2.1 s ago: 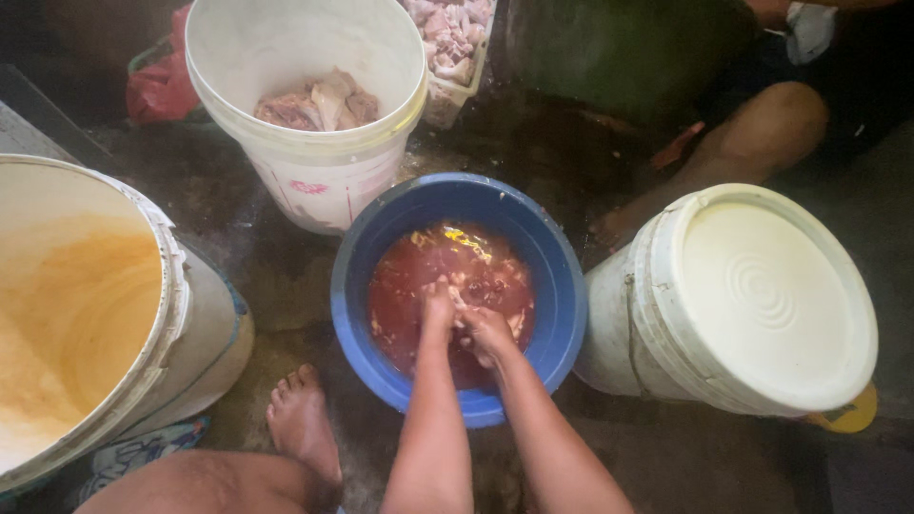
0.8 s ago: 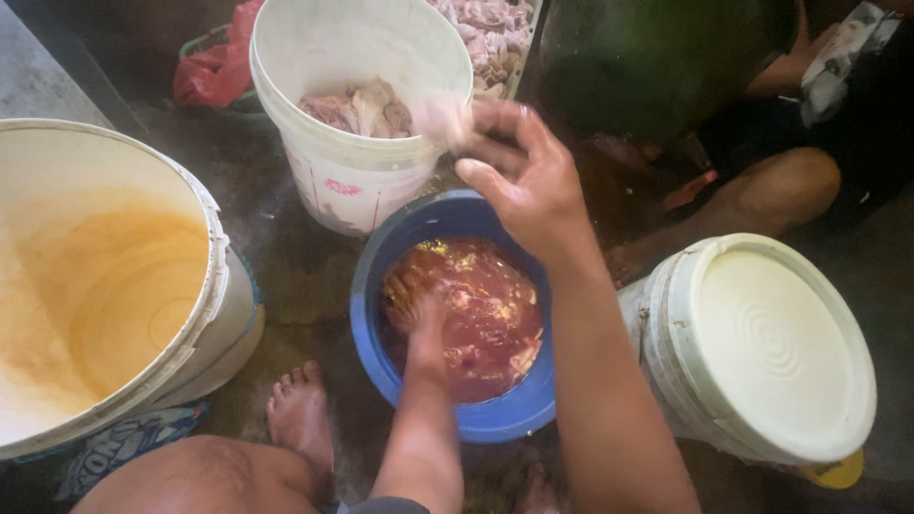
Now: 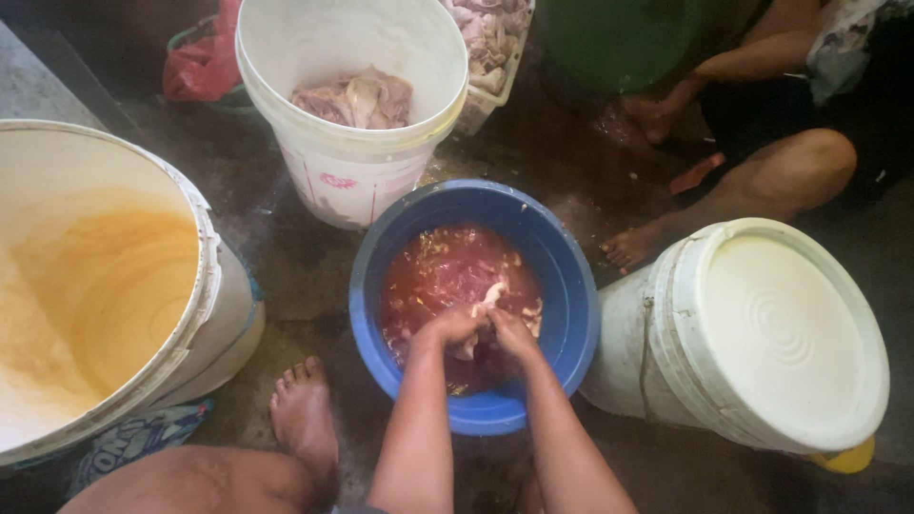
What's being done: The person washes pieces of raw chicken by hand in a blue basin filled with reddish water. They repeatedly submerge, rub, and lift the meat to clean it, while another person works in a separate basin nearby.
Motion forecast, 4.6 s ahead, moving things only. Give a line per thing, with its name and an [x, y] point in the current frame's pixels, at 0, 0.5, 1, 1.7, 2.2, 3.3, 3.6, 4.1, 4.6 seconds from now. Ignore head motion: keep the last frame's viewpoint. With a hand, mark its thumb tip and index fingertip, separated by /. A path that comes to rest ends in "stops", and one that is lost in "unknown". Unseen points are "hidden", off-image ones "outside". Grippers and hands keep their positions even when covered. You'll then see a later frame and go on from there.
long pale raw chicken piece: [487, 301] [493, 302] [469, 328] [479, 313] [472, 287] [486, 288] [407, 48] [306, 90] [306, 90]
pink raw chicken piece with skin: hidden hidden hidden hidden hidden hidden [463, 333] [468, 321] [467, 300]
left hand: [488, 314]/[489, 321] [473, 308]/[476, 315] [469, 300]/[464, 308] [475, 323]/[470, 313] [475, 291]/[471, 311] [446, 283]/[450, 300] [451, 279]/[462, 305] [433, 259]/[427, 269] [492, 291]/[485, 294]
right hand: [491, 309]/[479, 317] [498, 297]/[488, 300] [466, 330]/[463, 315] [485, 304]/[482, 313] [498, 295]/[509, 296] [497, 276]/[504, 278] [503, 185]/[503, 163] [475, 323]/[468, 319] [478, 310]/[475, 304]

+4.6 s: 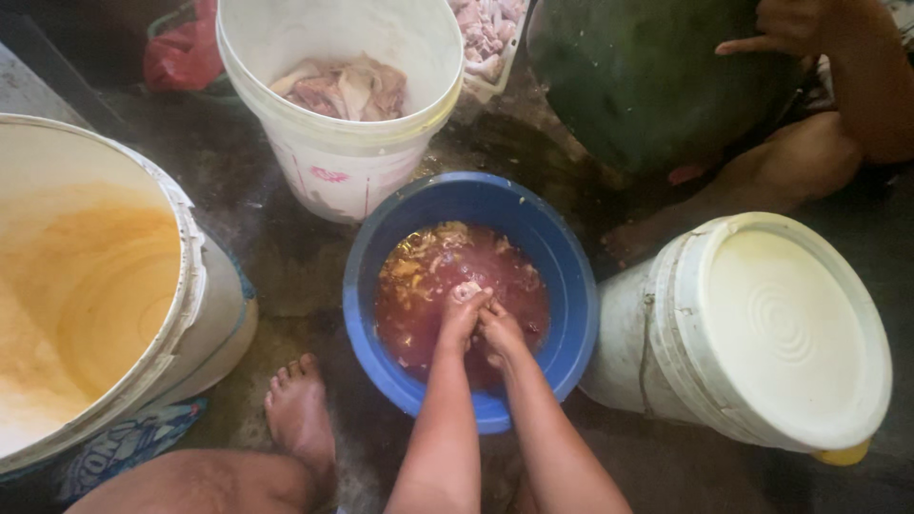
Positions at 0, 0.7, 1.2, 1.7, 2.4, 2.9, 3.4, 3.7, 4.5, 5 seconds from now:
pink raw chicken piece with skin: [467, 296] [470, 302] [471, 298] [363, 47] hidden hidden hidden hidden hidden hidden
small pale raw chicken chunk: hidden hidden hidden hidden [457, 303] [471, 290] [508, 287] [481, 294] hidden hidden
left hand: [492, 288]/[485, 290] [456, 276]/[461, 289] [434, 281]/[426, 288] [460, 281]/[420, 245] [460, 274]/[461, 282] [467, 291]/[467, 290] [459, 267]/[458, 299] [476, 279]/[477, 288] [472, 311]/[445, 288] [496, 326]/[487, 309]
right hand: [478, 306]/[474, 299] [474, 306]/[470, 309] [481, 297]/[472, 295] [468, 171]/[473, 173] [484, 301]/[484, 286] [474, 302]/[472, 298] [513, 291]/[502, 285] [485, 305]/[477, 304] [487, 229]/[490, 223] [507, 286]/[515, 286]

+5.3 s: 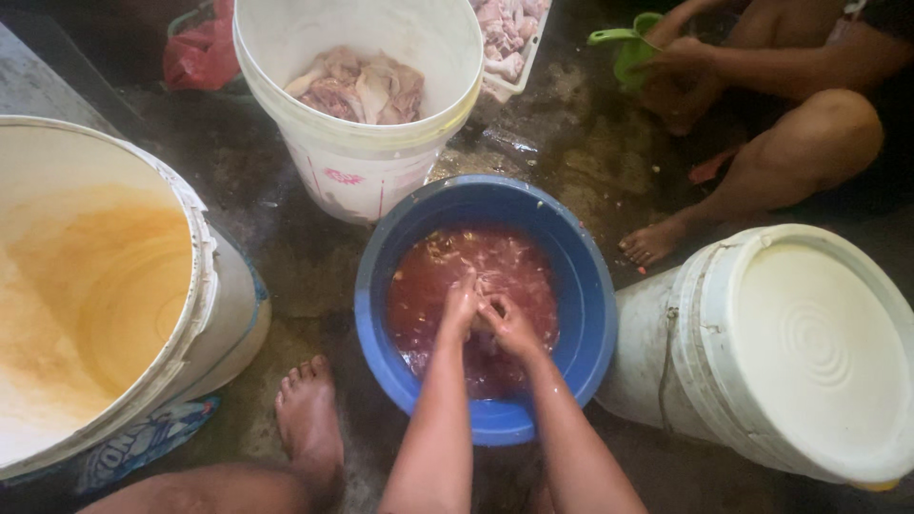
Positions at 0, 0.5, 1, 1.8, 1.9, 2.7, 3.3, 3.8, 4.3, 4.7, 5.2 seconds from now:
pink raw chicken chunk: [481, 304] [499, 292] [487, 322] [499, 317] [496, 315] [525, 291] [499, 297] [402, 103] hidden hidden hidden
left hand: [471, 272]/[482, 290] [472, 269]/[445, 240] [466, 274]/[472, 285] [500, 295]/[507, 300] [492, 293]/[492, 292] [453, 273]/[456, 279] [449, 274]/[447, 281] [489, 266]/[469, 233] [478, 290]/[462, 268] [481, 311]/[469, 299] [486, 287]/[484, 280]
right hand: [480, 307]/[481, 303] [509, 299]/[502, 282] [503, 291]/[483, 307] [555, 267]/[526, 280] [548, 278]/[537, 279] [533, 288]/[526, 280] [492, 297]/[497, 287] [505, 182]/[512, 186] [490, 290]/[502, 276] [493, 306]/[489, 296] [511, 314]/[503, 305]

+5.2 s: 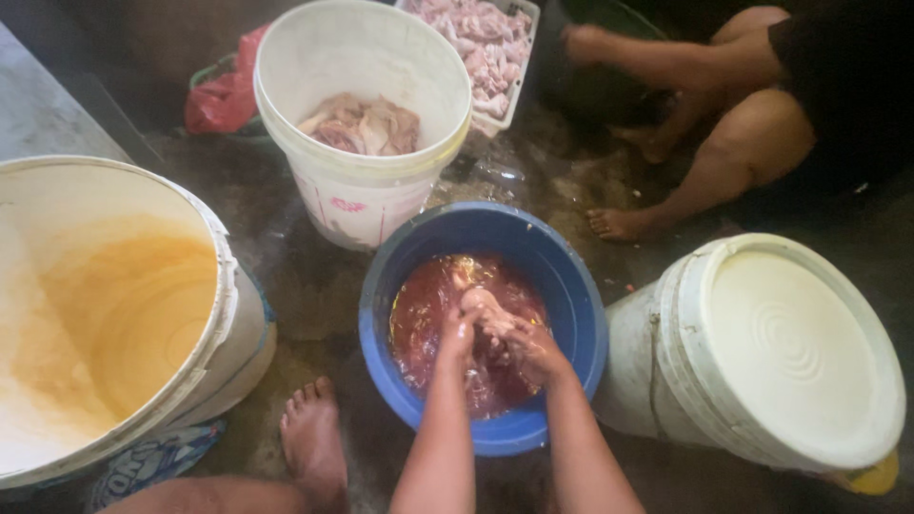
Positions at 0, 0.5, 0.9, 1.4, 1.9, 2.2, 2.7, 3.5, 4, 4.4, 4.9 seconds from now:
large raw chicken piece: [484, 308] [499, 325] [479, 309] [490, 333] [488, 338] [485, 334] [483, 329] [486, 336] [481, 299] [358, 105] hidden
left hand: [482, 308]/[481, 301] [495, 336]/[496, 305] [473, 307]/[478, 305] [486, 324]/[496, 320] [495, 328]/[497, 331] [481, 331]/[481, 327] [479, 315]/[482, 315] [497, 338]/[497, 337] [452, 297]/[446, 316] [466, 328]/[432, 306] [496, 359]/[492, 355]
right hand: [506, 331]/[498, 323] [504, 326]/[496, 328] [505, 328]/[507, 335] [492, 320]/[489, 310] [499, 315]/[493, 319] [490, 330]/[481, 331] [486, 322]/[482, 328] [500, 323]/[495, 323] [489, 282]/[486, 273] [492, 187]/[505, 142] [505, 320]/[505, 317]

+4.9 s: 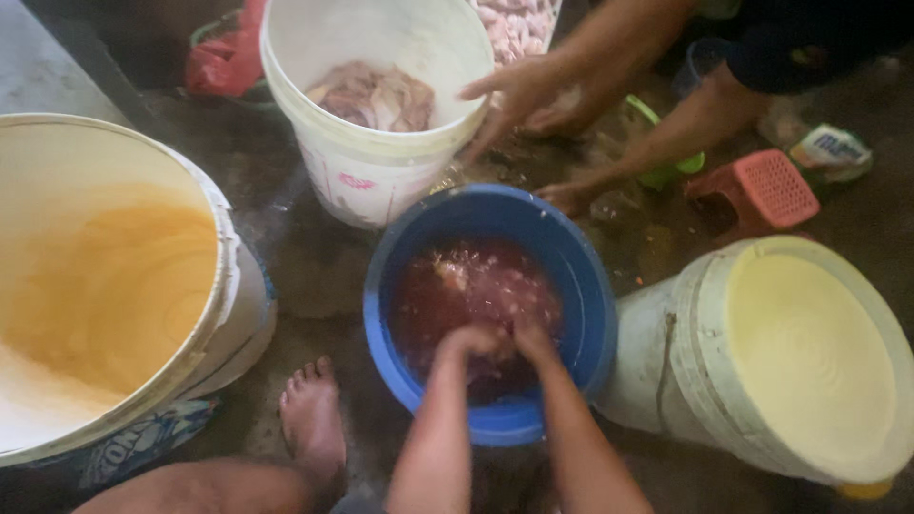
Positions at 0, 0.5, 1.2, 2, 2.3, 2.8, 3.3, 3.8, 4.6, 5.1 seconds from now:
pale pink raw chicken piece: hidden [489, 317] [508, 311] [489, 301] [479, 324] [491, 316] [500, 84] hidden hidden hidden
left hand: [500, 347]/[496, 343] [488, 300]/[488, 312] [491, 282]/[460, 261] [492, 288]/[500, 294] [485, 302]/[491, 315] [486, 300]/[487, 315] [472, 291]/[449, 286] [486, 331]/[464, 310] [477, 350]/[463, 334] [514, 325]/[506, 331]
right hand: [511, 307]/[511, 303] [501, 303]/[482, 311] [518, 293]/[500, 297] [508, 300]/[502, 298] [492, 333]/[495, 338] [499, 304]/[494, 302] [528, 151]/[541, 129] [495, 341]/[503, 318] [485, 373]/[482, 364] [515, 313]/[512, 309]

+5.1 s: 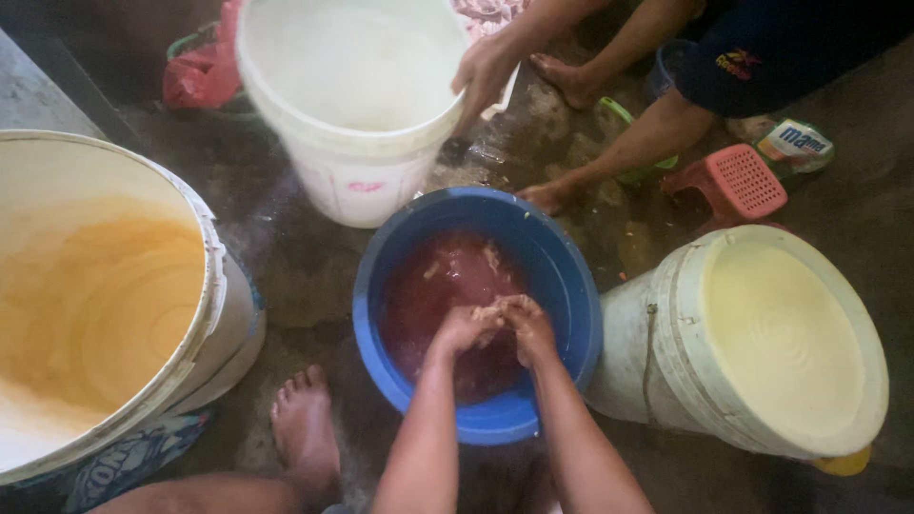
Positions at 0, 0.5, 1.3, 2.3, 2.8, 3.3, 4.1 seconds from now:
handful of raw chicken scraps: [493, 314] [464, 289] [472, 319] hidden hidden [486, 333] [520, 311]
left hand: [502, 319]/[494, 326] [467, 294]/[472, 292] [445, 309]/[445, 316] [458, 272]/[453, 274] [465, 355]/[452, 342] [473, 346]/[460, 326] [465, 316]/[457, 297]
right hand: [502, 308]/[499, 304] [500, 306]/[514, 298] [491, 308]/[488, 301] [468, 283]/[476, 275] [468, 350]/[470, 341] [497, 339]/[491, 340] [521, 298]/[511, 290]

